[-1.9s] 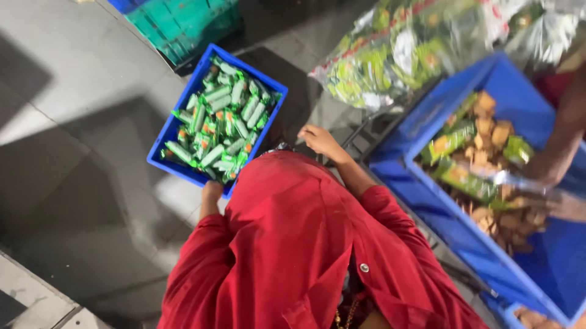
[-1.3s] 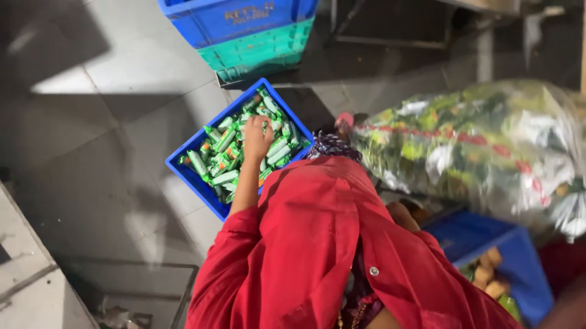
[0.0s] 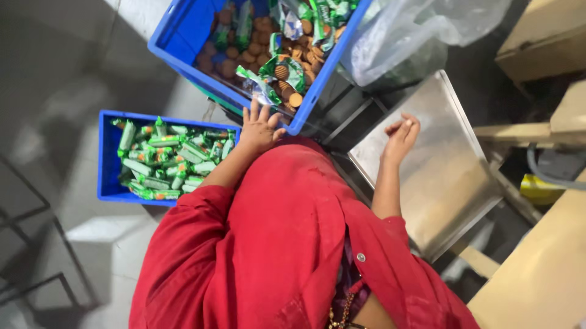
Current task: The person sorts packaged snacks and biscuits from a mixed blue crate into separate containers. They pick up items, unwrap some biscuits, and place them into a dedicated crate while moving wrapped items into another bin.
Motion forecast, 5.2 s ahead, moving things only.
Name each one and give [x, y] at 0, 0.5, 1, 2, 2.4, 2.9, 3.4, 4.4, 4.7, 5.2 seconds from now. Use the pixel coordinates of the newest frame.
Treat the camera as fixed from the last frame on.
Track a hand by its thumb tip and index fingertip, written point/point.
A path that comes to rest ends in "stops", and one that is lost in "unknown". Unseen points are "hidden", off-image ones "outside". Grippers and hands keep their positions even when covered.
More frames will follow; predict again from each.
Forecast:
green foil biscuit packet: hidden hidden [258, 55] [276, 84] [315, 77] [298, 53] [306, 57] [311, 58] [320, 53] [320, 63]
left hand: [285, 131]/[279, 113] [294, 126]/[288, 120] [266, 145]/[256, 147] [295, 95]/[266, 71] [308, 91]/[308, 57] [322, 59]/[286, 33] [328, 65]/[291, 49] [325, 68]/[298, 48] [326, 63]/[303, 42] [324, 66]/[310, 52]
right hand: [409, 120]/[403, 116] [314, 44]/[313, 31] [266, 47]/[263, 47] [296, 102]/[281, 75] [327, 68]/[313, 73] [312, 53]/[294, 41] [317, 52]/[301, 44] [323, 57]/[317, 46] [327, 51]/[328, 43] [326, 65]/[328, 58]

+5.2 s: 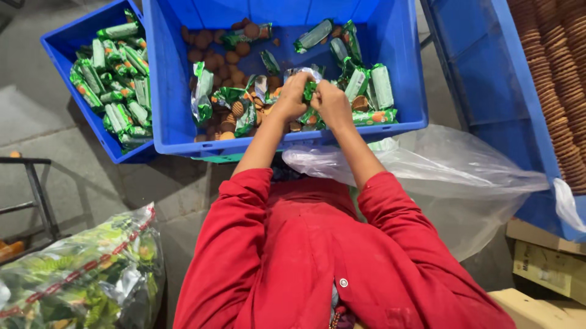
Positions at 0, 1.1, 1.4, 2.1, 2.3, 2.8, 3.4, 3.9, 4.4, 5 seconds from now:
green foil biscuit packet: [310, 90] [312, 90] [310, 87] [312, 88] [319, 89] [327, 92] [329, 93] [328, 90] [326, 87] [297, 70]
left hand: [309, 97]/[312, 77] [309, 87]/[313, 80] [311, 88]/[312, 79] [309, 82]/[315, 74] [317, 86]/[314, 82] [324, 86]/[324, 83] [325, 87]/[325, 86] [326, 88]/[324, 87] [318, 84]/[313, 83] [301, 65]/[296, 62]
right hand: [313, 95]/[319, 92] [315, 82]/[313, 79] [315, 85]/[314, 83] [314, 84]/[314, 84] [315, 80]/[315, 80] [325, 89]/[325, 88] [329, 88]/[328, 86] [329, 85]/[332, 86] [339, 78]/[337, 81] [304, 101]/[310, 94]

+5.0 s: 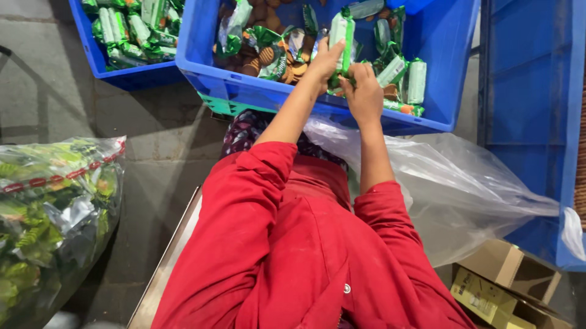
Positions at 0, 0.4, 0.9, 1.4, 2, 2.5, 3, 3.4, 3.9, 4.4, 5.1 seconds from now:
green foil biscuit packet: [342, 44] [348, 45] [359, 47] [373, 68] [374, 83] [370, 73] [359, 79] [354, 72] [353, 67] [346, 67] [335, 56]
stack of round biscuits: hidden hidden [347, 84] [367, 82] [374, 90] [367, 78] [357, 78] [349, 70] [353, 65] [353, 72] [384, 69]
left hand: [344, 41]/[336, 37] [355, 39]/[349, 39] [370, 48]/[362, 42] [374, 39]/[378, 42] [397, 53]/[390, 50] [378, 41]/[379, 45] [366, 42]/[367, 47] [358, 42]/[364, 47] [350, 37]/[361, 40] [352, 41]/[361, 36] [336, 46]/[317, 27]
right hand: [343, 79]/[352, 73] [365, 67]/[362, 76] [360, 68]/[361, 75] [391, 53]/[387, 54] [388, 55]/[383, 61] [396, 59]/[401, 57] [355, 88]/[371, 56] [357, 92]/[367, 52] [338, 90]/[378, 41] [336, 96]/[371, 48] [359, 76]/[405, 54]

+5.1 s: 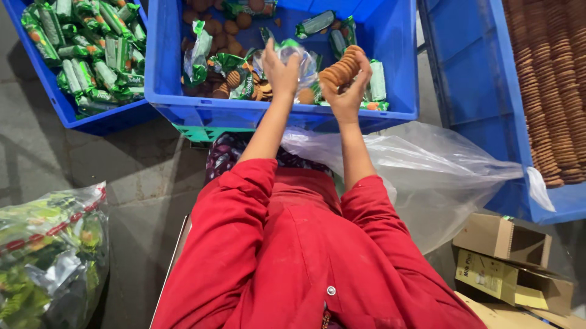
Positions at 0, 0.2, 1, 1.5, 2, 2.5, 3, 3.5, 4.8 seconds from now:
green foil biscuit packet: [295, 64] [279, 66] stops
stack of round biscuits: [342, 69] [335, 71] [330, 75] [335, 74] [338, 71] [325, 69] [318, 77] [318, 83] [493, 188]
left hand: [296, 55]/[274, 40] [326, 59]/[333, 65] [321, 67]/[328, 70] [317, 66]/[321, 60] [315, 65]/[328, 59] [316, 62]/[327, 68] [311, 50]/[329, 65] [317, 57]/[327, 66] [334, 143]/[331, 142]
right hand: [320, 79]/[358, 52] [313, 81]/[350, 51] [336, 80]/[345, 56] [342, 78]/[350, 56] [339, 80]/[352, 56] [309, 96]/[347, 51] [309, 99]/[338, 55] [307, 101]/[332, 59] [516, 206]/[518, 167]

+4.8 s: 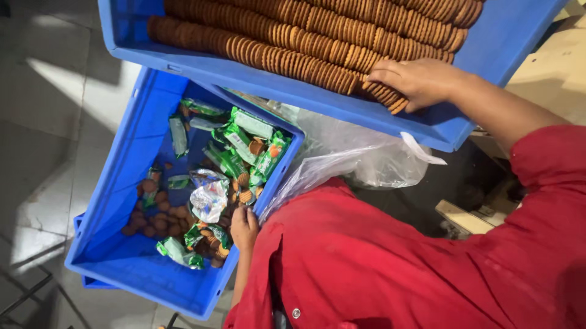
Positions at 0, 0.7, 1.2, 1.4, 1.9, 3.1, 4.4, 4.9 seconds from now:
stack of round biscuits: [385, 93] [395, 108] [399, 103] [399, 103] [399, 103] hidden hidden hidden
green foil biscuit packet: hidden hidden hidden hidden [214, 197] [158, 264] [165, 269] [174, 258]
left hand: [250, 210]/[249, 208] [246, 209]/[244, 207] [242, 208]/[244, 206] [218, 229]/[220, 222] [196, 297]/[194, 298] [182, 262]/[157, 247] [188, 257]/[177, 245] [174, 252]/[170, 244]
right hand: [408, 109]/[372, 76] [372, 90]/[371, 85] [389, 97]/[357, 76] [303, 146]/[284, 132] [204, 192]/[200, 190] [175, 265]/[157, 263] [165, 285]/[162, 285] [162, 269]/[159, 270]

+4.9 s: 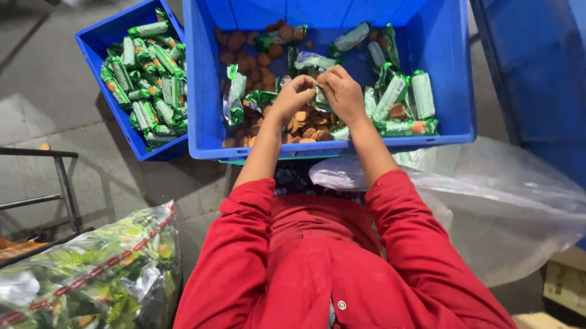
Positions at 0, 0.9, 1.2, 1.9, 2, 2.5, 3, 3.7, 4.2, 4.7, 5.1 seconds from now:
green foil biscuit packet: [320, 93] [316, 81] [321, 76] [320, 71] [319, 75] [321, 60] [331, 64] [321, 88] [319, 81] [307, 67] [310, 66]
stack of round biscuits: hidden hidden hidden hidden hidden [321, 89] [335, 72] [319, 104] [308, 88] [295, 82] [301, 83]
left hand: [313, 92]/[316, 85] [311, 84]/[309, 80] [313, 88]/[315, 82] [322, 85]/[317, 80] [321, 83]/[318, 80] [316, 84]/[316, 82] [314, 75]/[320, 76] [320, 78]/[318, 70] [301, 70]/[304, 67] [279, 67]/[278, 64] [279, 66]/[282, 60]
right hand: [321, 82]/[319, 80] [318, 90]/[321, 78] [323, 86]/[323, 82] [332, 78]/[330, 77] [335, 75]/[334, 74] [327, 76]/[333, 77] [349, 58]/[346, 66] [331, 75]/[327, 81] [336, 74]/[344, 67] [317, 109]/[312, 94] [324, 112]/[323, 93]

